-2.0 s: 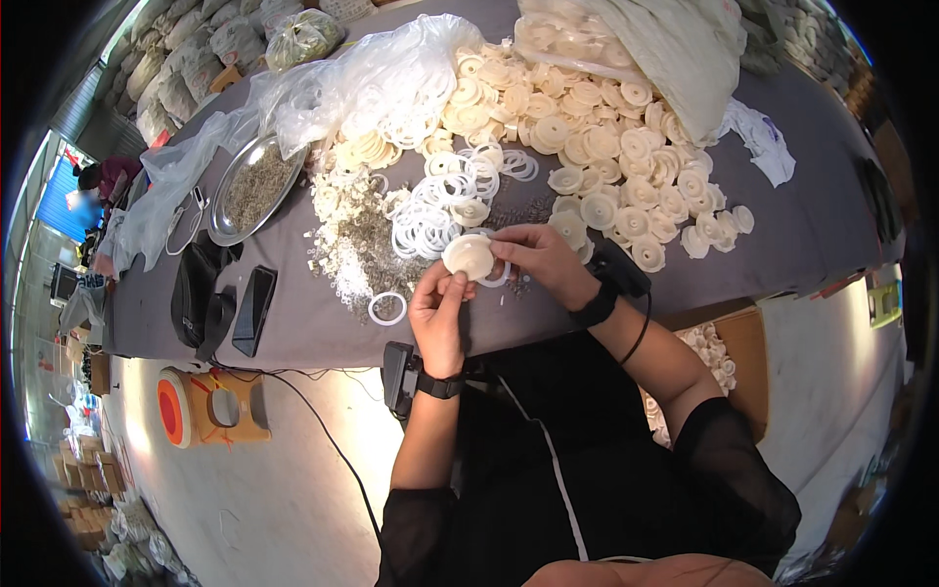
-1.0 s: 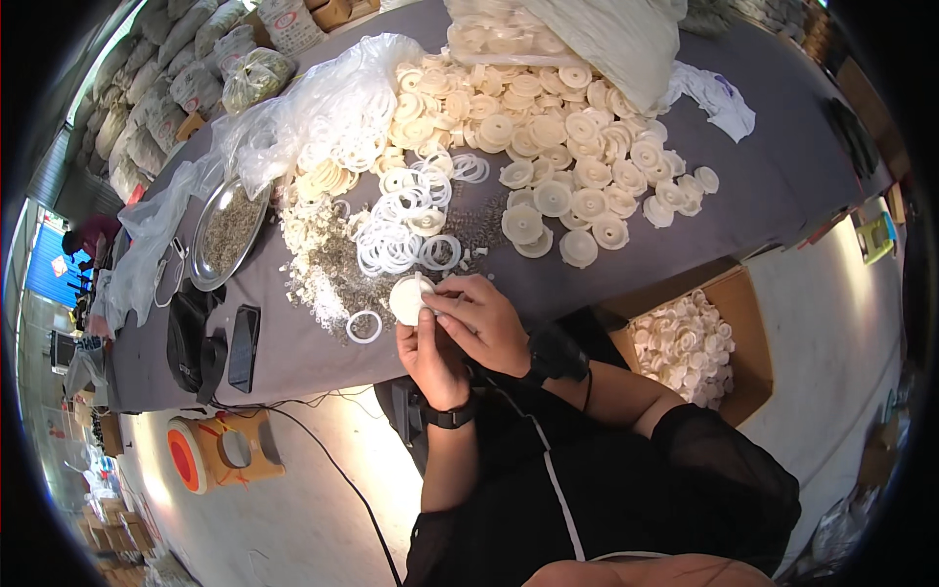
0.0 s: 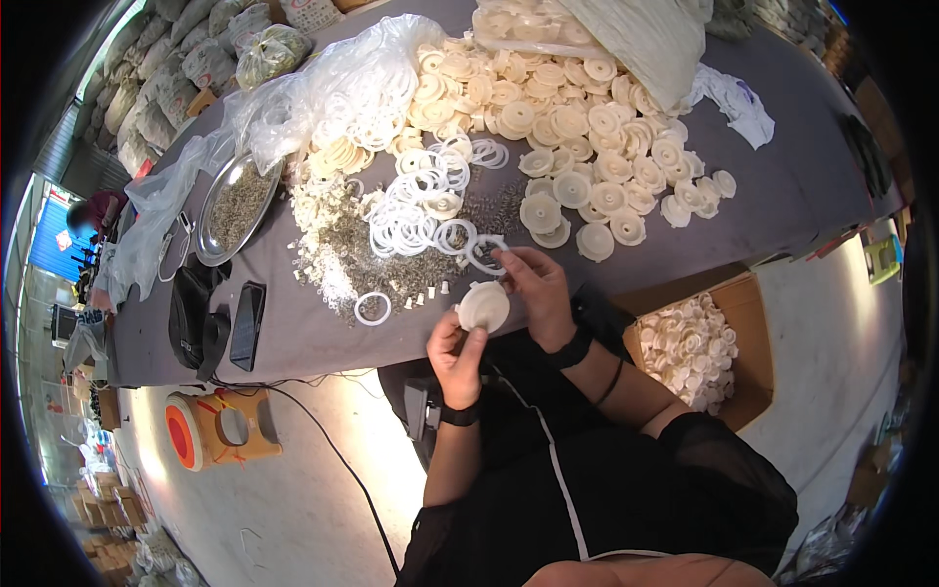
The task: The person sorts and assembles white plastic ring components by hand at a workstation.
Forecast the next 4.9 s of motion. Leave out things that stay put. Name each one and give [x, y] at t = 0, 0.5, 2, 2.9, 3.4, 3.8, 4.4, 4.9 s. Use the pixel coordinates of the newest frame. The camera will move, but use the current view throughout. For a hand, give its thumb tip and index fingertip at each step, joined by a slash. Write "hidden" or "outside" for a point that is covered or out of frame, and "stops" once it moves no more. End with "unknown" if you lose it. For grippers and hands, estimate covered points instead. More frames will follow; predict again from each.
cream plastic disc: [483, 307] [494, 323] [485, 283] [481, 284] [479, 290] [472, 294] [499, 301] [663, 204]
white plastic ring: [489, 255] [478, 292] [463, 295] [478, 281] [479, 287] hidden hidden hidden
left hand: [477, 326]/[472, 312] [461, 306]/[456, 287] [438, 317]/[441, 306] [486, 316]/[483, 302] [473, 312]/[451, 291] [470, 320]/[453, 301] [454, 311]/[479, 318] [468, 303]/[483, 300]
right hand: [505, 255]/[494, 256] [487, 283]/[478, 281] [494, 298]/[489, 265] [502, 281]/[489, 270] [493, 306]/[483, 280] [497, 296]/[487, 290] [536, 278]/[522, 286] [683, 201]/[667, 188]

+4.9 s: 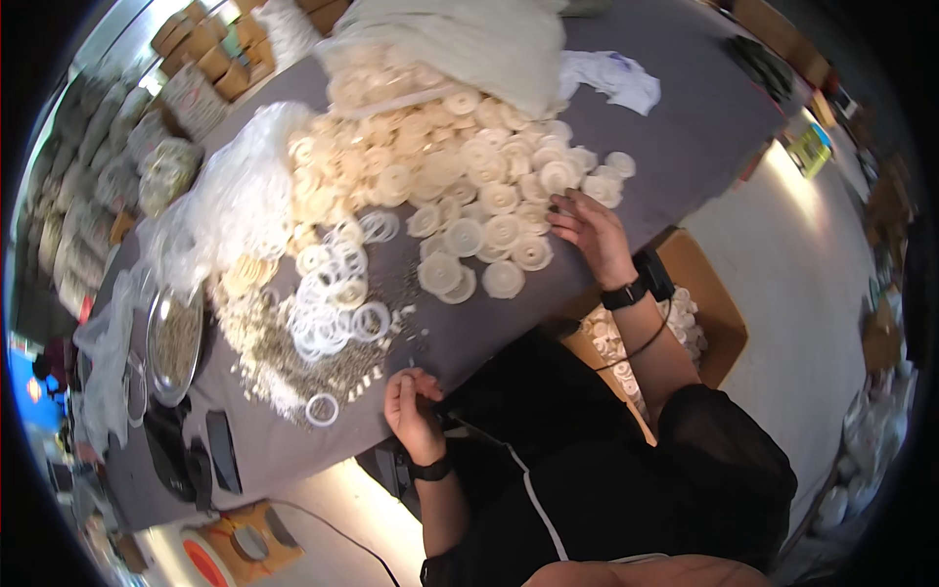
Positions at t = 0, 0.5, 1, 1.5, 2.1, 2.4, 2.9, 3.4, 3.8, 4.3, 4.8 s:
cream plastic disc: [349, 295] [349, 295] [349, 295] [350, 287] [418, 303] [406, 305] [394, 327] [401, 352] [403, 348] [443, 381] [576, 162]
white plastic ring: [370, 321] [370, 321] [370, 321] [370, 321] [370, 321] [346, 319] [384, 349] [393, 352] [402, 349] [444, 381] hidden
left hand: [404, 378]/[417, 371] [377, 403]/[379, 396] [380, 410]/[381, 404] [381, 409]/[381, 404] [376, 340]/[369, 331] [341, 337]/[336, 330] [368, 360]/[363, 355] [376, 366]/[374, 365] [403, 367]/[378, 349] [408, 361]/[408, 353] [419, 361]/[419, 354]
right hand: [582, 204]/[564, 196] [408, 244]/[397, 235] [412, 285]/[407, 278] [362, 291]/[366, 281] [441, 288]/[434, 294] [426, 305]/[420, 307] [413, 325]/[410, 328] [418, 343]/[413, 346] [427, 337]/[414, 337] [446, 356]/[448, 364] [563, 177]/[569, 163]

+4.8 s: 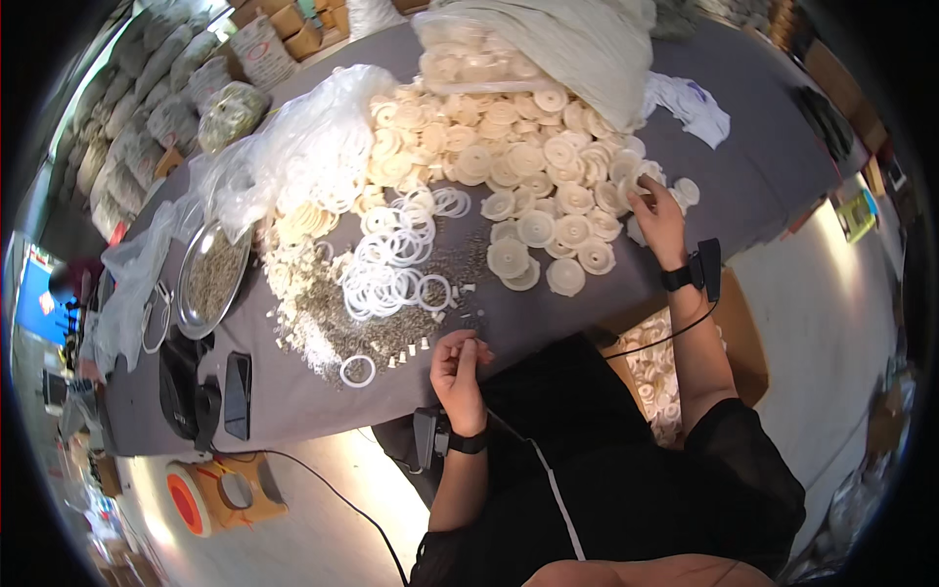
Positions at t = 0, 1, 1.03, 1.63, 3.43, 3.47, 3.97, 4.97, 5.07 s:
cream plastic disc: [646, 179] [610, 180] stops
left hand: [467, 342]/[468, 335] [359, 376]/[350, 367] [358, 374]/[349, 366] [369, 387]/[356, 379] [357, 367]/[348, 361] [347, 371]/[336, 365] [310, 384]/[303, 375] [454, 347]/[451, 332] [457, 340]/[455, 324]
right hand: [631, 191]/[637, 179] [437, 309]/[431, 301] [435, 319]/[429, 311] [439, 344]/[439, 337] [485, 325]/[487, 320] [486, 324]/[487, 319] [495, 326]/[489, 326] [500, 319]/[492, 316] [503, 316]/[494, 313]

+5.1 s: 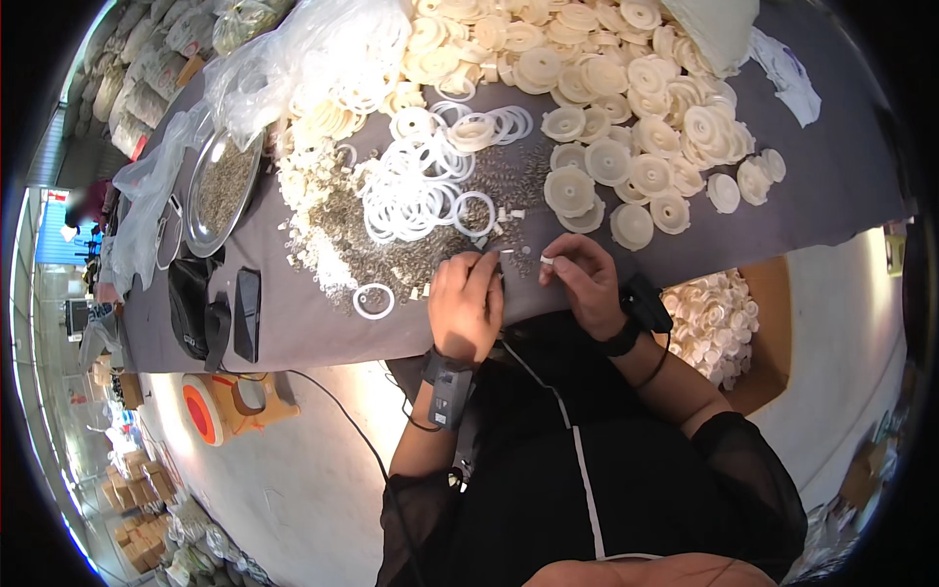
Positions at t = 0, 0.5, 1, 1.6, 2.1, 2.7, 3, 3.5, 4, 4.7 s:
cream plastic disc: [471, 132] [471, 132] [471, 132] [471, 132] [471, 132] [475, 129] [488, 157] [469, 216] [470, 219] [498, 251]
small white plastic plug: [547, 260] [547, 248] [554, 243] [569, 238] [557, 251] [562, 252] [564, 247] [548, 254] [549, 251] [520, 252]
left hand: [496, 278]/[496, 259] [514, 269]/[510, 247] [535, 255]/[528, 237] [541, 248]/[539, 230] [538, 263]/[539, 243] [497, 168]/[490, 136] [484, 172]/[469, 142] [537, 264]/[545, 244] [486, 228]/[456, 189] [480, 246]/[503, 223]
right hand: [555, 260]/[546, 254] [555, 255]/[547, 243] [563, 248]/[555, 236] [582, 242]/[571, 229] [574, 249]/[559, 243] [575, 253]/[562, 242] [575, 252]/[562, 238] [559, 262]/[547, 245] [557, 260]/[546, 244] [533, 259]/[517, 242]

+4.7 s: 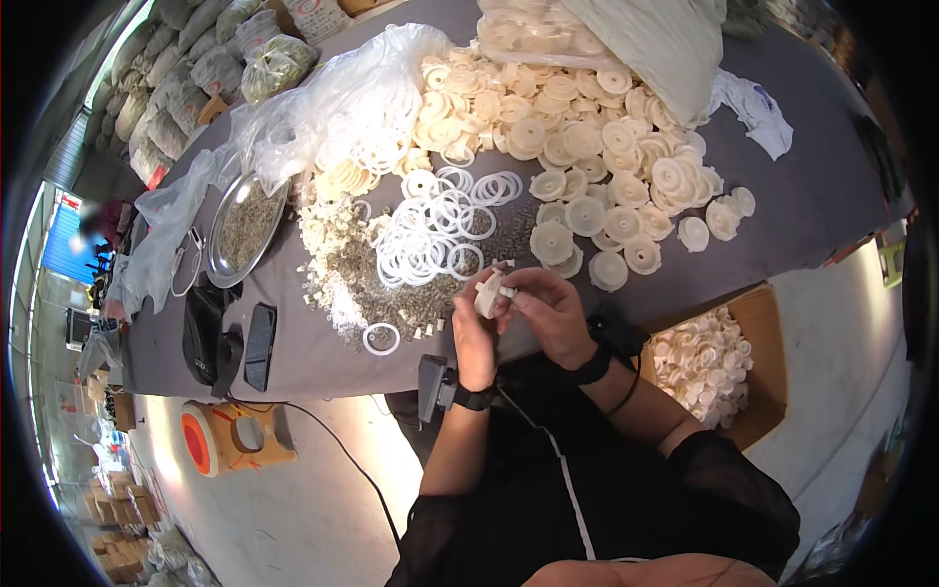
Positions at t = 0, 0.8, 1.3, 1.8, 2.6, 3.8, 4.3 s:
cream plastic disc: [490, 293] [498, 293] [513, 303] [529, 316] [537, 313] [583, 322] [574, 318]
heap of cream plastic discs: [525, 103] [525, 103] [525, 103] [525, 103] [525, 103] [511, 128] [545, 114]
left hand: [475, 289]/[495, 270] [490, 313]/[474, 283] [504, 323]/[490, 295] [518, 333]/[504, 305] [522, 327]/[512, 295] [464, 92]/[458, 78] [525, 104]/[529, 86]
right hand: [519, 298]/[506, 284] [513, 316]/[505, 300] [522, 318]/[528, 281] [531, 327]/[530, 304] [537, 317]/[535, 299] [582, 332]/[578, 316] [577, 327]/[570, 309]

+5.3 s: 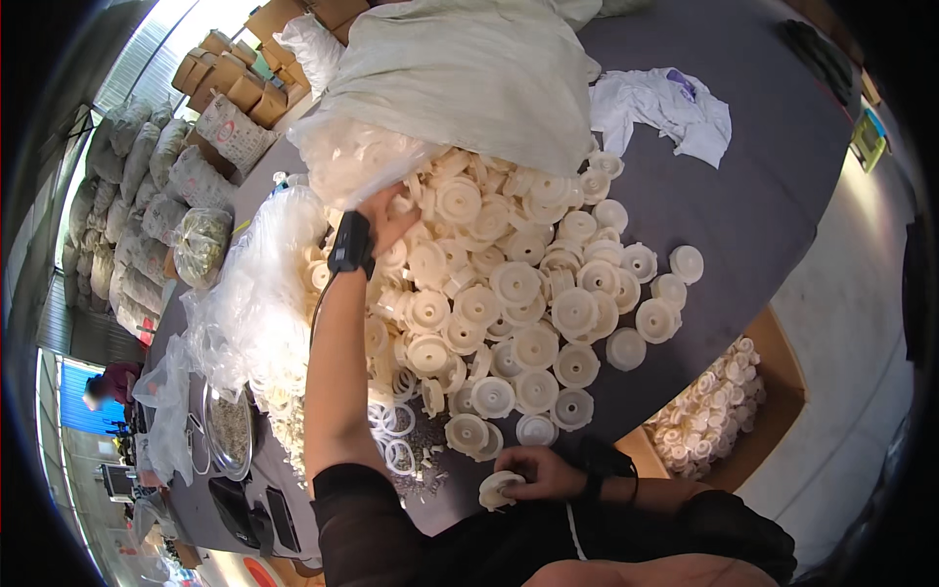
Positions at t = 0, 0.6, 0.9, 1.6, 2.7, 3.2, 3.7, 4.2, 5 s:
cream plastic disc: [500, 490] [503, 484] [498, 484] [500, 481] [515, 456] [509, 514] [515, 476] [521, 474] [510, 483]
heap of cream plastic discs: [440, 257] [446, 269] [431, 275] [450, 254] [425, 295] stops
left hand: [418, 212]/[400, 185] [430, 250]/[408, 218] [384, 289]/[371, 257] [517, 240]/[506, 194] [472, 448]/[466, 430] [496, 531]/[484, 516] [434, 497]/[426, 492] [441, 489]/[434, 483] [407, 504]/[398, 497]
right hand: [505, 495]/[495, 477] [506, 492]/[497, 472] [504, 488]/[494, 468] [504, 488]/[494, 465] [515, 464]/[511, 438] [510, 517]/[506, 499] [522, 476]/[506, 467] [521, 470]/[510, 468] [512, 484]/[500, 475]

